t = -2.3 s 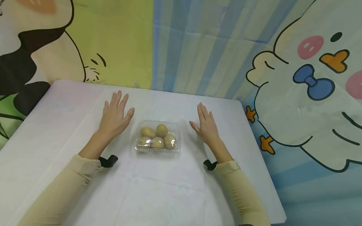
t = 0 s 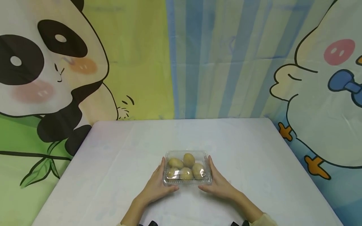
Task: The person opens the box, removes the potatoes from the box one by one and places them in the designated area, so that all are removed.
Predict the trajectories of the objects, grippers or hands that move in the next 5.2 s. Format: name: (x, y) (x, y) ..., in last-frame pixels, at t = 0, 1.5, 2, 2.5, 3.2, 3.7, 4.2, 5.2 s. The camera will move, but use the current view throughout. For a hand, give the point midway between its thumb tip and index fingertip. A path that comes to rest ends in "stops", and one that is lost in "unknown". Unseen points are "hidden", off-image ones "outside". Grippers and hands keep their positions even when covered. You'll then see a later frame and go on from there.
clear plastic clamshell box: (187, 168) (186, 166) (185, 164) (186, 164) (185, 164) (181, 159) (181, 156) (177, 155)
small yellow potato: (173, 173) (173, 173) (172, 170) (172, 170) (172, 170) (168, 161) (168, 155) (174, 144)
small yellow potato: (199, 171) (199, 170) (198, 168) (198, 167) (198, 167) (192, 165) (190, 165) (174, 166)
left hand: (169, 173) (169, 171) (170, 169) (170, 168) (170, 168) (165, 165) (160, 159) (164, 165)
right hand: (203, 172) (202, 171) (201, 169) (201, 168) (201, 166) (203, 163) (204, 156) (193, 156)

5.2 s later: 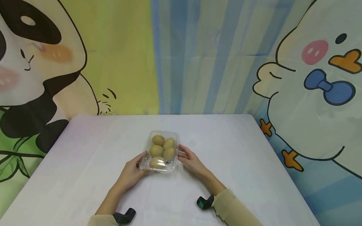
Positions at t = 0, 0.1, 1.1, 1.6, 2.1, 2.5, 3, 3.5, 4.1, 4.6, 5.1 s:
clear plastic clamshell box: (161, 152) (161, 151) (161, 143) (159, 141) (159, 141) (160, 142) (161, 142) (160, 143) (161, 143) stops
small yellow potato: (158, 141) (159, 140) (168, 134) (170, 135) (170, 136) (173, 141) stops
small yellow potato: (157, 163) (156, 162) (150, 147) (148, 142) (149, 142) (151, 145) stops
left hand: (147, 161) (145, 160) (141, 151) (144, 146) (145, 146) unknown
right hand: (177, 152) (177, 152) (178, 145) (175, 147) (175, 147) (179, 146) (179, 140) (174, 142) (173, 139) (177, 129) (181, 131)

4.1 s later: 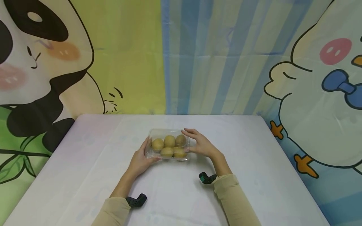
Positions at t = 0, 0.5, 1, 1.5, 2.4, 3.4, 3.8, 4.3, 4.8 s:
left hand: (153, 148) (155, 150) (155, 150) (155, 151) (156, 153) (137, 127) (130, 111) (127, 111) (136, 125)
right hand: (181, 141) (186, 130) (189, 133) (190, 130) (189, 133) (208, 120) (208, 114) (213, 117) (208, 125)

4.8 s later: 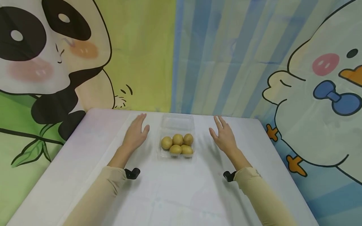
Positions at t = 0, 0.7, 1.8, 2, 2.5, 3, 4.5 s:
left hand: (146, 119) (164, 144) (163, 145) unknown
right hand: (211, 123) (187, 139) (185, 140) (185, 140) (186, 141) (185, 140) (192, 136)

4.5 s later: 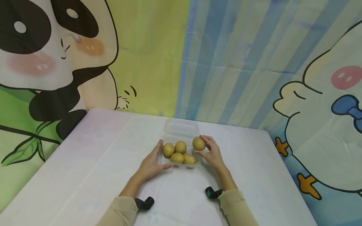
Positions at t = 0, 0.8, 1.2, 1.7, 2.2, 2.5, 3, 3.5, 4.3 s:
small yellow potato: (199, 144) (208, 144) (212, 145) (219, 146) stops
right hand: (196, 144) (206, 144) (211, 145) (218, 146) (219, 147) (217, 147) (219, 145) (220, 144) (222, 138)

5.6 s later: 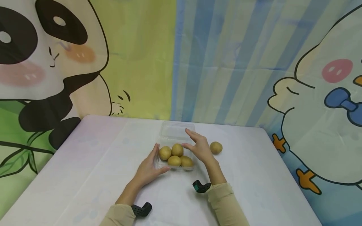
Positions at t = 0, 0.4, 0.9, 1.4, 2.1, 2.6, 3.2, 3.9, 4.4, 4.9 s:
small yellow potato: (165, 153) (165, 153) (165, 153) (165, 153) (164, 152) (164, 153) (165, 149) (178, 142) (199, 135) (222, 134)
right hand: (182, 137) (181, 141) (169, 145) (162, 151) (163, 153) (162, 152) (161, 149) (173, 142) (197, 135) (219, 135)

